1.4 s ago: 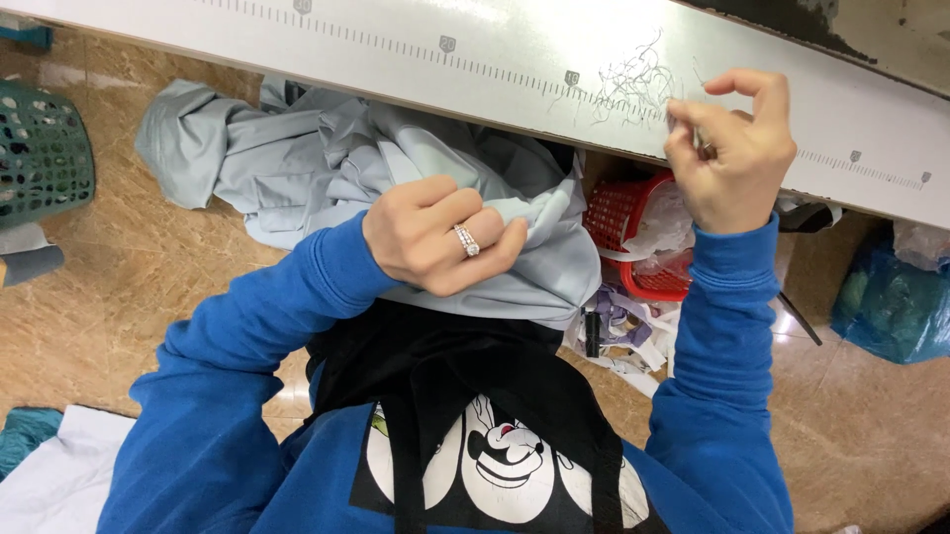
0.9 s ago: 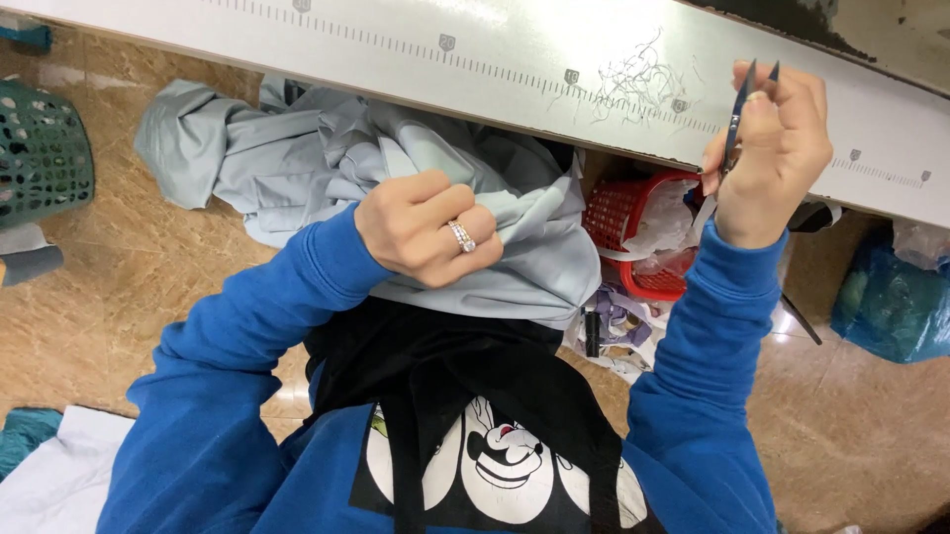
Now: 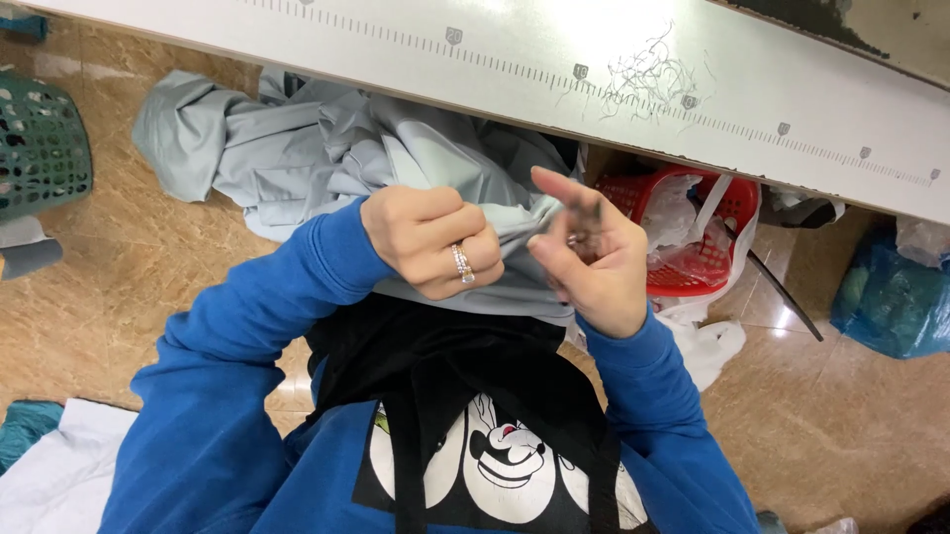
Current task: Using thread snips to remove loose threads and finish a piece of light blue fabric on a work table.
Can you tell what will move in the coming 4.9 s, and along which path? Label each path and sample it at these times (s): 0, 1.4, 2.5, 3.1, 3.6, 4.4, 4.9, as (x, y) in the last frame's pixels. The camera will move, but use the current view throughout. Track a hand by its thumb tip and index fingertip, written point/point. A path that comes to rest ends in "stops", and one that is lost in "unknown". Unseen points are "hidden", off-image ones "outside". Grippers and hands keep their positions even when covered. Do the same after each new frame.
light blue fabric: (408, 171) (422, 170) (396, 181) (397, 184) (401, 181) (429, 171) (447, 163)
dark metal thread snips: (582, 227) (754, 136) (545, 239) (618, 251) (579, 240) (751, 163) (720, 154)
left hand: (502, 246)/(479, 249) (417, 188)/(416, 208) (517, 186)/(488, 245) (511, 184)/(474, 243) (527, 214)/(502, 230) (493, 292)/(455, 258) (529, 205)/(537, 216)
right hand: (534, 238)/(541, 173) (724, 98)/(721, 93) (547, 255)/(531, 207) (569, 236)/(588, 180) (544, 211)/(549, 220) (680, 129)/(683, 148) (706, 140)/(723, 78)

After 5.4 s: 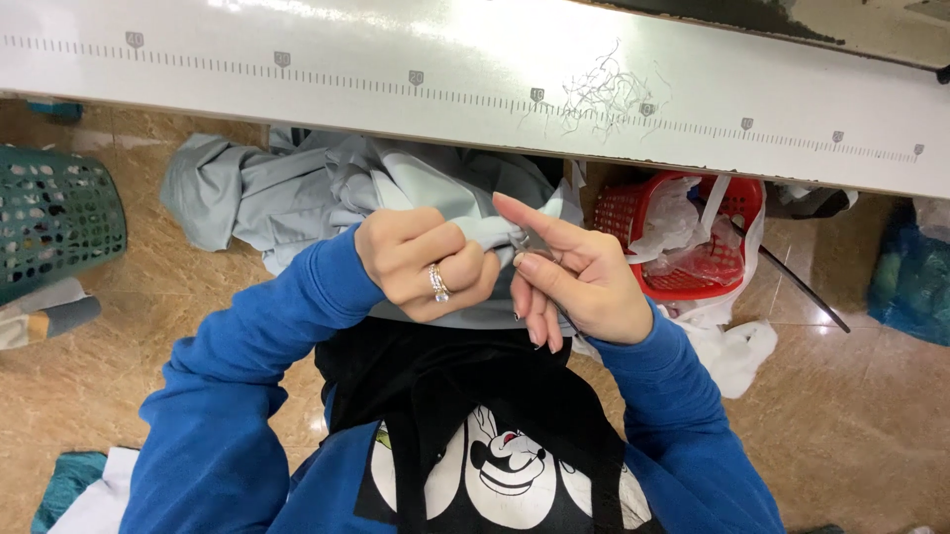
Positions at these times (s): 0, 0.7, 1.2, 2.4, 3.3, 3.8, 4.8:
light blue fabric: (408, 197) (403, 199) (403, 191) (388, 205) (380, 210) stops
dark metal thread snips: (534, 252) (578, 249) (551, 266) (545, 249) (526, 248) (558, 259) (527, 255)
left hand: (493, 254)/(477, 264) (499, 253)/(472, 260) (477, 243)/(462, 246) (486, 203)/(505, 226) (481, 204)/(503, 215) (485, 209)/(500, 234) (479, 215)/(492, 246)
right hand: (525, 262)/(495, 210) (521, 229)/(526, 223) (500, 270)/(509, 281) (528, 257)/(508, 210) (520, 257)/(502, 212) (515, 244)/(516, 192) (522, 269)/(505, 210)

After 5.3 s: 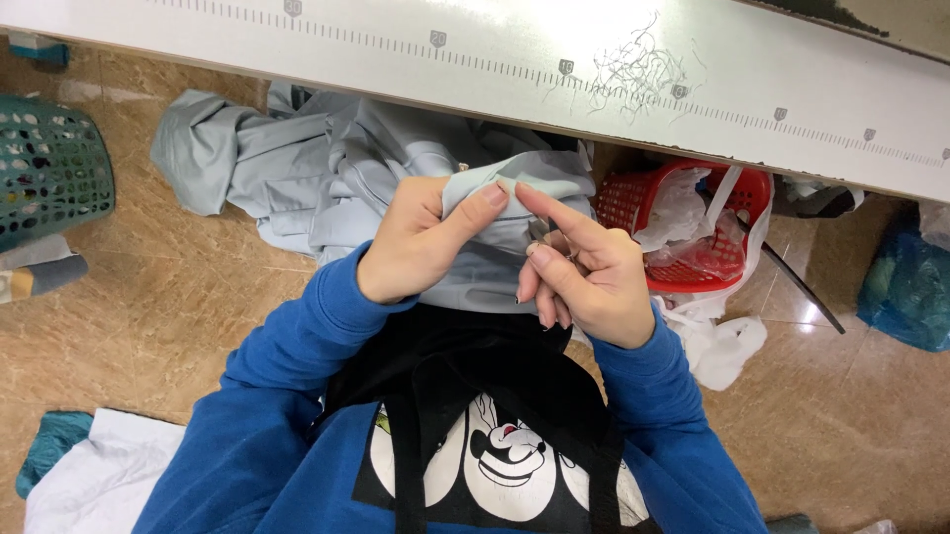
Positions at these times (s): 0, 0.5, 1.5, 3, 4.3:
light blue fabric: (389, 182) (389, 183) (387, 184) (422, 178) (399, 174)
dark metal thread snips: (545, 237) (571, 238) (531, 261) (687, 198) (533, 228)
left hand: (493, 193)/(513, 217) (489, 194)/(513, 207) (488, 200)/(505, 216) (474, 262)/(436, 266) (486, 246)/(470, 250)
right hand: (536, 250)/(521, 193) (547, 241)/(535, 194) (539, 220)/(528, 213) (631, 173)/(633, 196) (524, 238)/(503, 187)

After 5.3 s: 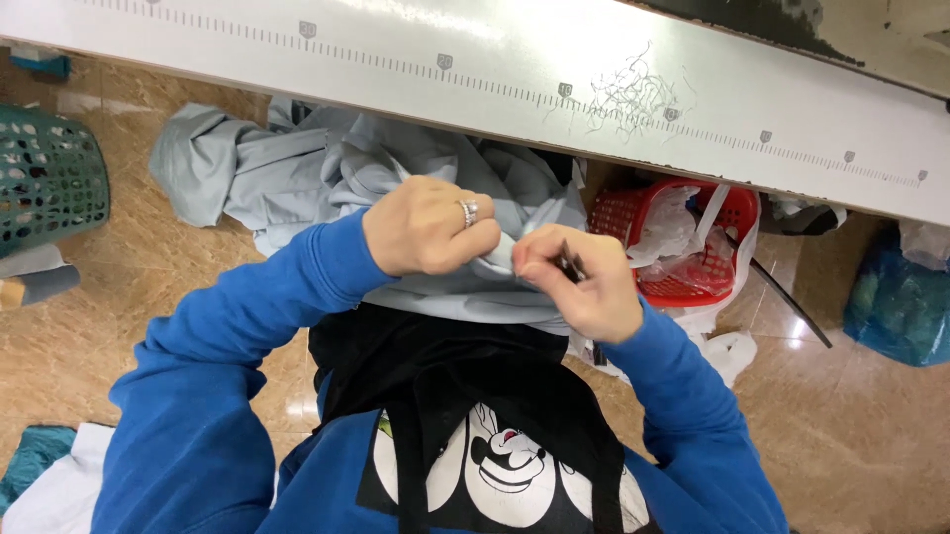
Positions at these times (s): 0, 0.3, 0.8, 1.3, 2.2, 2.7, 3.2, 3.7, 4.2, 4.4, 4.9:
dark metal thread snips: (570, 266) (622, 253) (751, 117) (541, 243) (549, 244) (539, 243) (556, 247) (599, 244) (552, 284) (559, 280) (743, 124)
left hand: (497, 224)/(476, 237) (490, 231)/(494, 226) (496, 207)/(457, 231) (508, 196)/(513, 233) (516, 193)/(520, 235) (511, 193)/(517, 237) (503, 199)/(512, 236) (503, 195)/(477, 245) (500, 250)/(482, 250) (510, 256)/(502, 256) (438, 185)/(454, 227)
right hand: (520, 264)/(528, 275) (571, 236)/(579, 254) (711, 92)/(719, 71) (539, 256)/(525, 210) (538, 251)/(529, 200) (536, 254)/(527, 204) (538, 248)/(530, 203) (557, 199)/(563, 203) (510, 273)/(522, 284) (523, 269)/(523, 273) (698, 101)/(704, 83)

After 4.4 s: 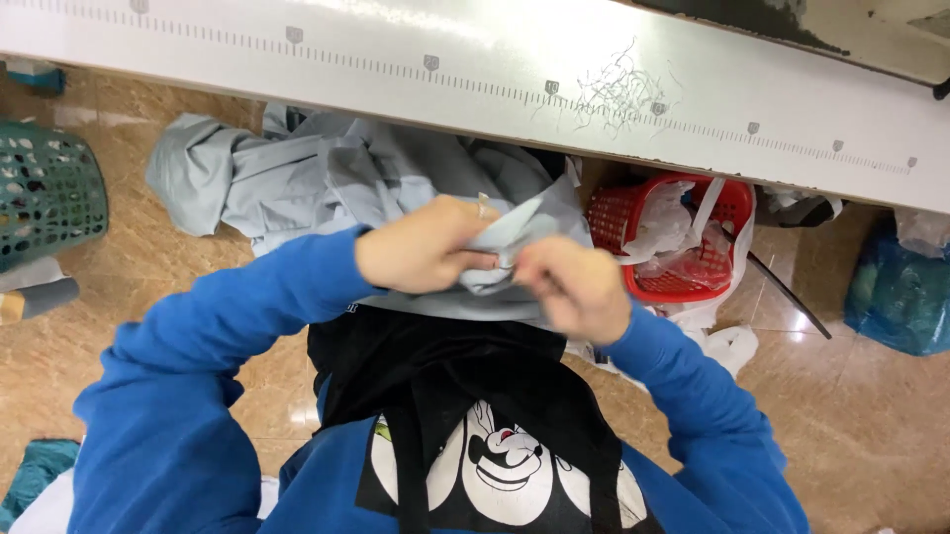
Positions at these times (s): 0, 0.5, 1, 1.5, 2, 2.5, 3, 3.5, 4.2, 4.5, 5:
light blue fabric: (401, 197) (399, 186) (405, 181) (396, 186) (396, 185) (391, 176) (427, 207) (392, 194) stops
dark metal thread snips: (555, 282) (732, 125) (540, 236) (524, 241) (568, 245) (548, 248) (746, 154) (657, 152) (524, 231) (526, 232) (598, 232)
left hand: (506, 259)/(499, 259) (434, 190)/(450, 231) (487, 236)/(463, 252) (487, 258)/(463, 258) (485, 249)/(465, 249) (477, 235)/(448, 234) (428, 170)/(429, 204) (477, 183)/(453, 227) (498, 179)/(478, 238) (500, 181)/(481, 243) (488, 188)/(468, 243)
right hand: (519, 272)/(519, 275) (687, 103)/(692, 86) (534, 252)/(516, 202) (519, 254)/(493, 203) (510, 223)/(518, 222) (503, 255)/(510, 264) (690, 108)/(680, 151) (656, 150)/(651, 105) (529, 243)/(514, 198) (529, 241)/(512, 199) (529, 234)/(549, 183)

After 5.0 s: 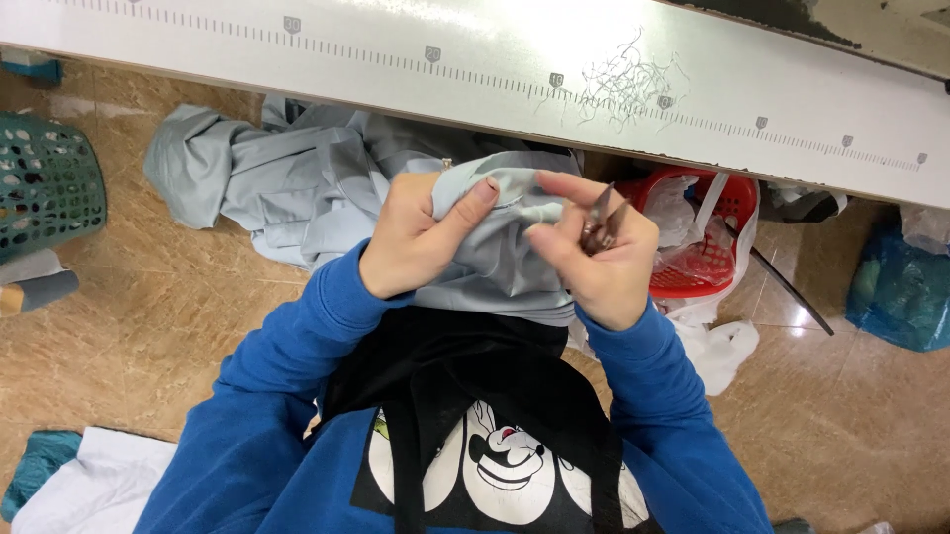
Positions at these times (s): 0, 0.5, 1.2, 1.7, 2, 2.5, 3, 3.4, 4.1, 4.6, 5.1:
light blue fabric: (386, 188) (392, 187) (419, 196) (419, 180) (413, 179) (401, 181) (402, 178) (400, 177) (397, 176) (409, 187) (398, 188)
dark metal thread snips: (601, 225) (565, 221) (705, 202) (748, 124) (540, 242) (530, 248) (543, 241) (567, 237) (564, 246) (739, 111) (649, 162)
left hand: (489, 180)/(469, 236) (512, 220)/(506, 228) (488, 299)/(457, 295) (485, 209)/(474, 233) (487, 236)/(463, 262) (484, 253)/(468, 263) (487, 249)/(466, 254) (484, 241)/(458, 244) (497, 249)/(477, 246) (435, 250)/(446, 246) (492, 189)/(455, 230)
right hand: (531, 228)/(551, 176) (533, 194)/(544, 209) (641, 174)/(645, 192) (712, 107)/(739, 66) (530, 254)/(507, 206) (522, 258)/(497, 207) (511, 254)/(502, 195) (511, 212)/(519, 212) (506, 251)/(515, 259) (691, 92)/(708, 85) (640, 167)/(635, 122)

